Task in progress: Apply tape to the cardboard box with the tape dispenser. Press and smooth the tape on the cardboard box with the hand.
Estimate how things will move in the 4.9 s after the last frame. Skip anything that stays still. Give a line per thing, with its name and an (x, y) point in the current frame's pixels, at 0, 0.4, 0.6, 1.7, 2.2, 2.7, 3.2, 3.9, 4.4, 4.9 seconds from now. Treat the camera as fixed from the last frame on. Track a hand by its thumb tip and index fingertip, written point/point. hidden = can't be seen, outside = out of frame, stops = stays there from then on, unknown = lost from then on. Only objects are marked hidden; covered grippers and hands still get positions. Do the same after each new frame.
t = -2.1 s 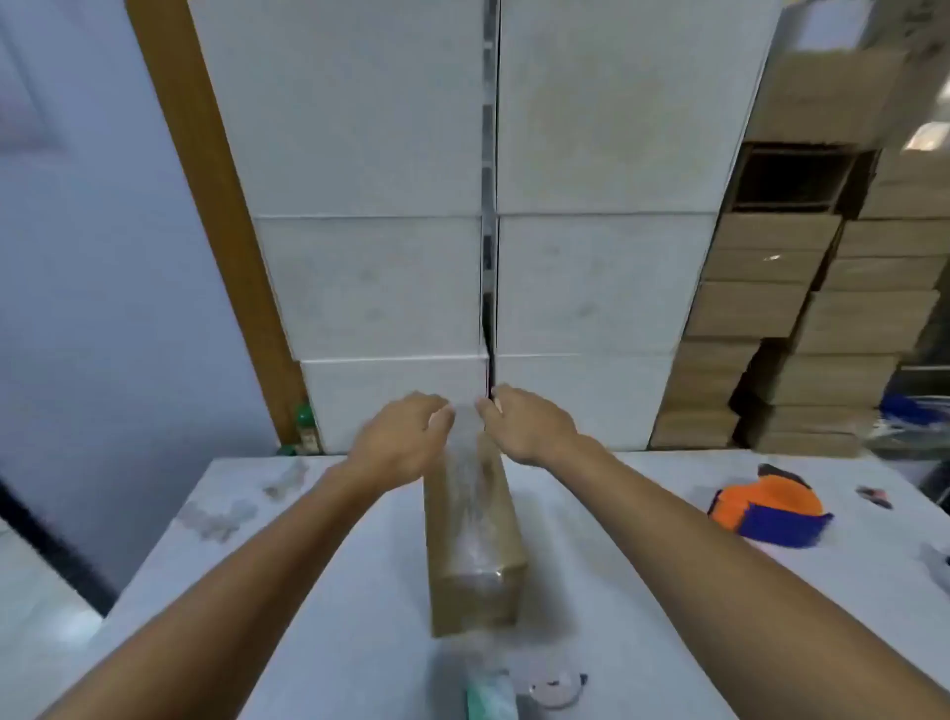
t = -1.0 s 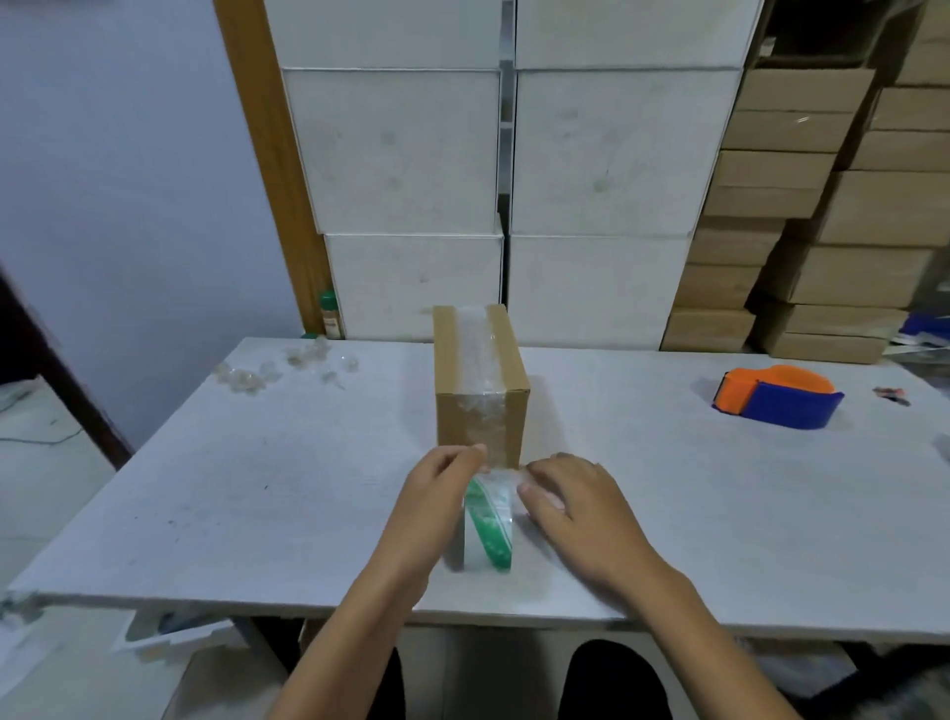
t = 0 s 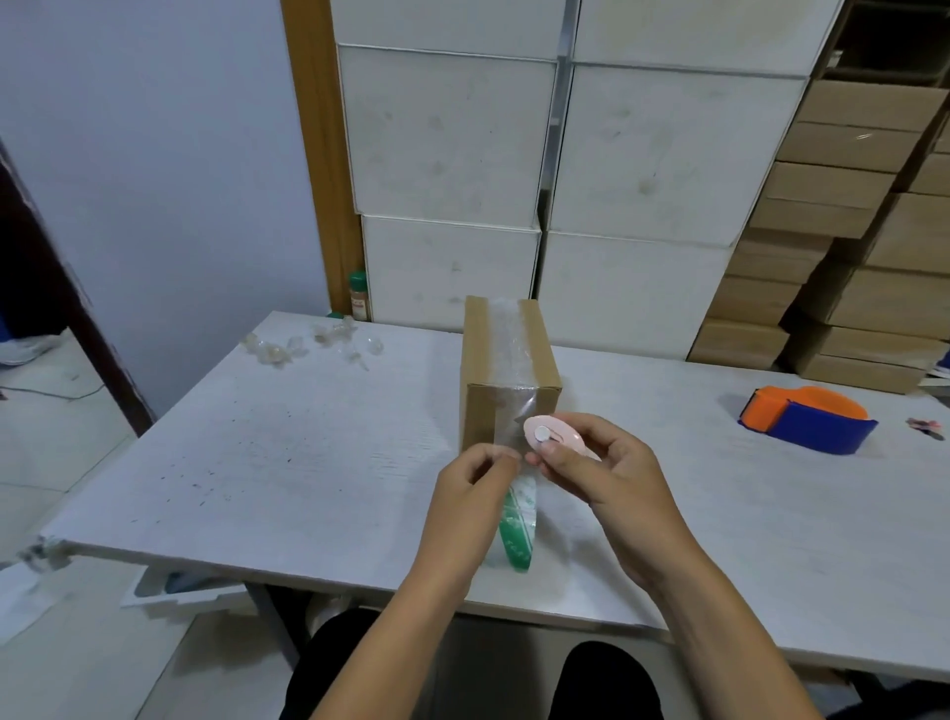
clear tape roll with green core: (517, 524) (519, 523) (519, 520) (519, 516) (513, 514) (455, 498) (430, 509) stops
small pink oval cutter: (554, 436) (559, 434) (547, 431) (508, 405) (532, 410) (578, 455) (606, 472) stops
left hand: (514, 453)/(529, 463) (502, 452)/(519, 447) (499, 446)/(512, 439) (498, 419)/(523, 430) (485, 421)/(508, 432) (421, 452)/(406, 426) (379, 520)/(379, 514) (370, 510)/(365, 457) (349, 486)/(365, 435) (535, 404)/(537, 367)
right hand: (544, 441)/(538, 422) (557, 439)/(547, 434) (537, 419)/(534, 428) (508, 405)/(508, 410) (534, 409)/(533, 414) (566, 460)/(565, 455) (604, 485)/(602, 474) (596, 469)/(615, 438) (610, 432)/(613, 394) (542, 410)/(533, 360)

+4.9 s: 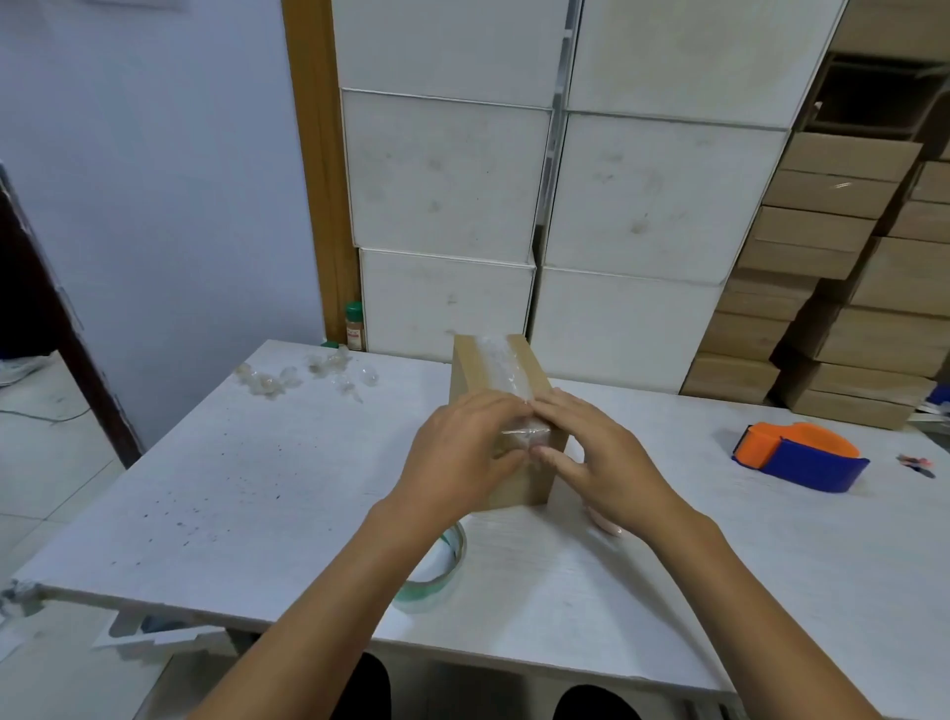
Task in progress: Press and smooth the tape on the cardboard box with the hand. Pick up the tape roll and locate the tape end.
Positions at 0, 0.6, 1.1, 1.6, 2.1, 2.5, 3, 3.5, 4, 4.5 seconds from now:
clear tape roll with green core: (432, 561) (432, 561) (432, 561) (432, 561) (408, 560) (412, 559) (464, 530) (541, 534) (538, 546) (535, 547)
left hand: (529, 443)/(531, 405) (526, 441)/(525, 404) (513, 440)/(520, 402) (472, 416)/(495, 381) (358, 521)/(405, 517) (359, 535)/(373, 526) (445, 474)/(455, 464) (544, 483)/(551, 471) (537, 476)/(547, 449) (543, 508)/(557, 480)
right hand: (536, 448)/(528, 398) (536, 443)/(531, 406) (535, 440)/(532, 407) (531, 445)/(534, 403) (382, 585)/(411, 485) (381, 593)/(414, 487) (450, 562)/(486, 470) (533, 558)/(552, 481) (550, 495)/(539, 503) (549, 489)/(535, 497)

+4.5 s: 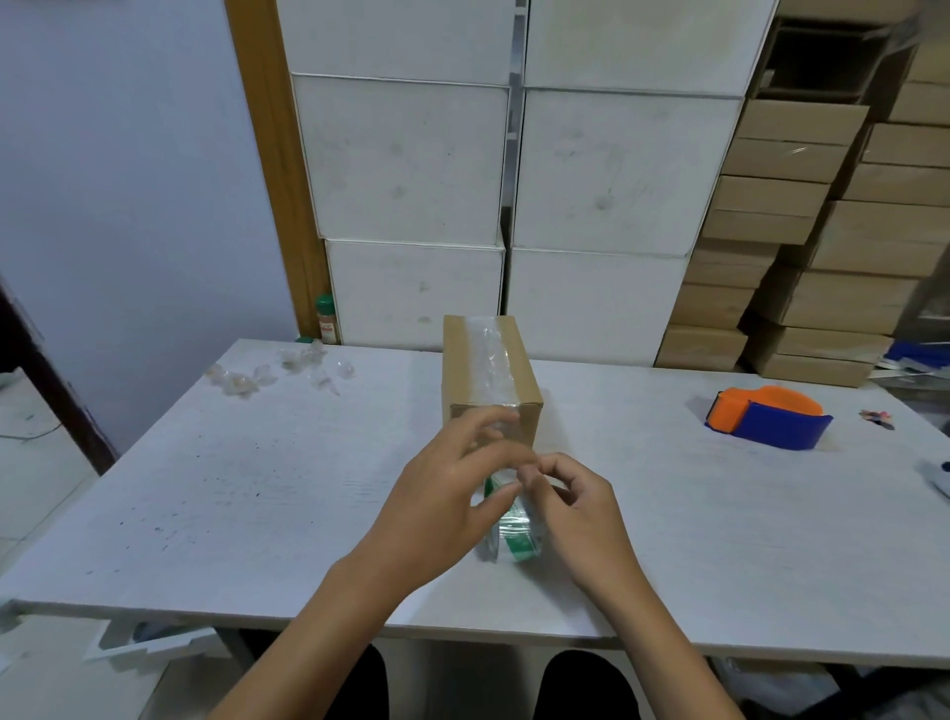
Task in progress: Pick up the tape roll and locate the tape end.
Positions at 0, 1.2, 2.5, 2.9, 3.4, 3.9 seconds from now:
clear tape roll with green core: (512, 521) (511, 526) (514, 530) (515, 520) (499, 505) (494, 510)
left hand: (519, 483)/(532, 455) (508, 471)/(507, 479) (499, 475)/(516, 467) (493, 473)/(513, 468) (456, 503)/(472, 479) (461, 481)/(483, 475)
right hand: (526, 465)/(512, 474) (523, 473)/(528, 441) (524, 468)/(520, 461) (515, 503)/(518, 493) (476, 540)/(469, 514) (484, 503)/(475, 485)

